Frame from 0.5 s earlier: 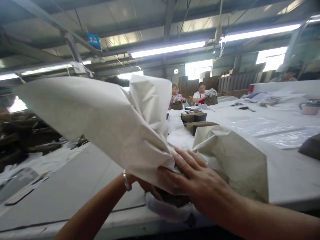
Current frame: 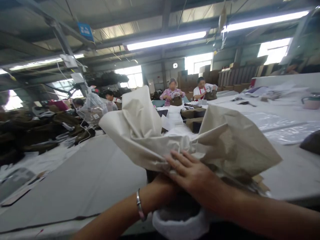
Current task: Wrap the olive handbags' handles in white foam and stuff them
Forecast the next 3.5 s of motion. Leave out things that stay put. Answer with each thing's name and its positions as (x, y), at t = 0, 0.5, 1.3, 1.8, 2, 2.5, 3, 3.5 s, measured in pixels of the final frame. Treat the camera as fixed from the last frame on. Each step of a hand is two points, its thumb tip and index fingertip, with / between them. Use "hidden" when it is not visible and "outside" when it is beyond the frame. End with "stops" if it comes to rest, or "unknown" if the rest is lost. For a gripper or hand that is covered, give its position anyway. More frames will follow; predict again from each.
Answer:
olive handbag with white-wrapped handles: (179, 202) (179, 202) (179, 202) (179, 202) (179, 202) (179, 202) (179, 202) (181, 193)
large sheet of grey stuffing paper: (180, 148) (182, 156) (180, 166) (182, 167) (178, 166) (184, 171) (188, 164) (178, 169)
coiled black strap: hidden hidden hidden (141, 145) (131, 134) (180, 164) hidden hidden
right hand: (177, 174)/(167, 168) (183, 188)/(165, 177) (187, 192)/(166, 173) (184, 189)/(166, 173) (182, 187)/(165, 172) (185, 176)/(176, 175) (191, 155)/(181, 153) (184, 155)/(175, 146)

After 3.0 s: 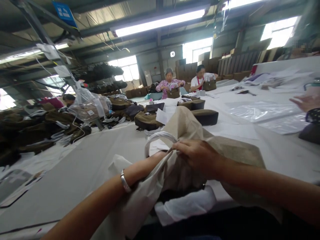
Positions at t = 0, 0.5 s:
large sheet of grey stuffing paper: (180, 163) (171, 168)
left hand: (170, 158)/(176, 161) (157, 162)/(163, 159)
right hand: (184, 154)/(173, 151) (177, 153)/(168, 143)

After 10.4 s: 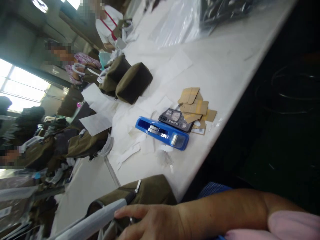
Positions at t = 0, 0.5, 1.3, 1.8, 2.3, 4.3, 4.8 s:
olive handbag with white-wrapped handles: (138, 207) (98, 233) outside outside outside (135, 228) outside
right hand: outside (116, 236)/(117, 235) (109, 234)/(125, 220) (114, 233)/(122, 219) (123, 206)/(127, 186) (150, 207)/(150, 180) outside

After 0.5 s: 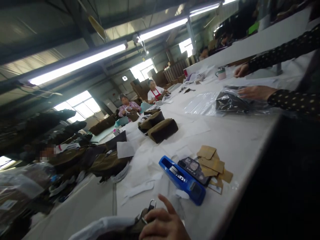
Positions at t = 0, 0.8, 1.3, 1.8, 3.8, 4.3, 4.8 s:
olive handbag with white-wrapped handles: (127, 232) outside outside outside outside outside outside
right hand: outside (142, 230)/(146, 235) (146, 230)/(145, 231) (153, 214)/(152, 205) outside/(164, 218) outside outside

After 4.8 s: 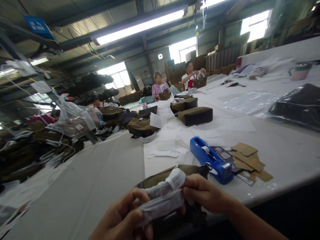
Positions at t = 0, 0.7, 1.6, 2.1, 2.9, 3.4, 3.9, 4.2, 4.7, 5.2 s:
olive handbag with white-wrapped handles: (170, 199) (163, 210) (159, 199) (148, 187) (152, 208) (147, 203) (145, 206) (143, 212) (145, 228) (141, 239)
small white foam strip: (165, 154) (165, 154) (165, 154) (165, 154) (182, 146) (170, 153) (171, 154) (169, 172) (151, 179) (129, 188)
left hand: (143, 206)/(150, 207) (134, 186)/(143, 181) (141, 184)/(140, 183) (130, 170)/(131, 163) (112, 173)/(105, 165) (132, 170)/(124, 163) (136, 173)/(129, 166) (125, 182)/(124, 165) unknown
right hand: (181, 193)/(177, 212) (181, 181)/(172, 172) (171, 138)/(170, 139) (173, 151)/(175, 150) (190, 153)/(189, 148) (174, 153)/(175, 149) (174, 152)/(176, 151) (175, 181)/(177, 181) (147, 191)/(142, 187) (137, 222)/(135, 207)

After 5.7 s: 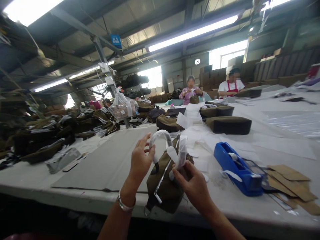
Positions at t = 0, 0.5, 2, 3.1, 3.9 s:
olive handbag with white-wrapped handles: (166, 181) (169, 183) (170, 183) (168, 188) (179, 196)
small white foam strip: (173, 155) (180, 157) (183, 158) (177, 156) (187, 158)
left hand: (155, 145)/(151, 135) (163, 146)/(166, 135) (163, 137)/(168, 143) (187, 138)/(186, 152) (192, 159)/(189, 170)
right hand: (174, 170)/(175, 170) (179, 173)/(179, 167) (180, 174)/(181, 168) (178, 170)/(173, 162) (188, 166)/(182, 168)

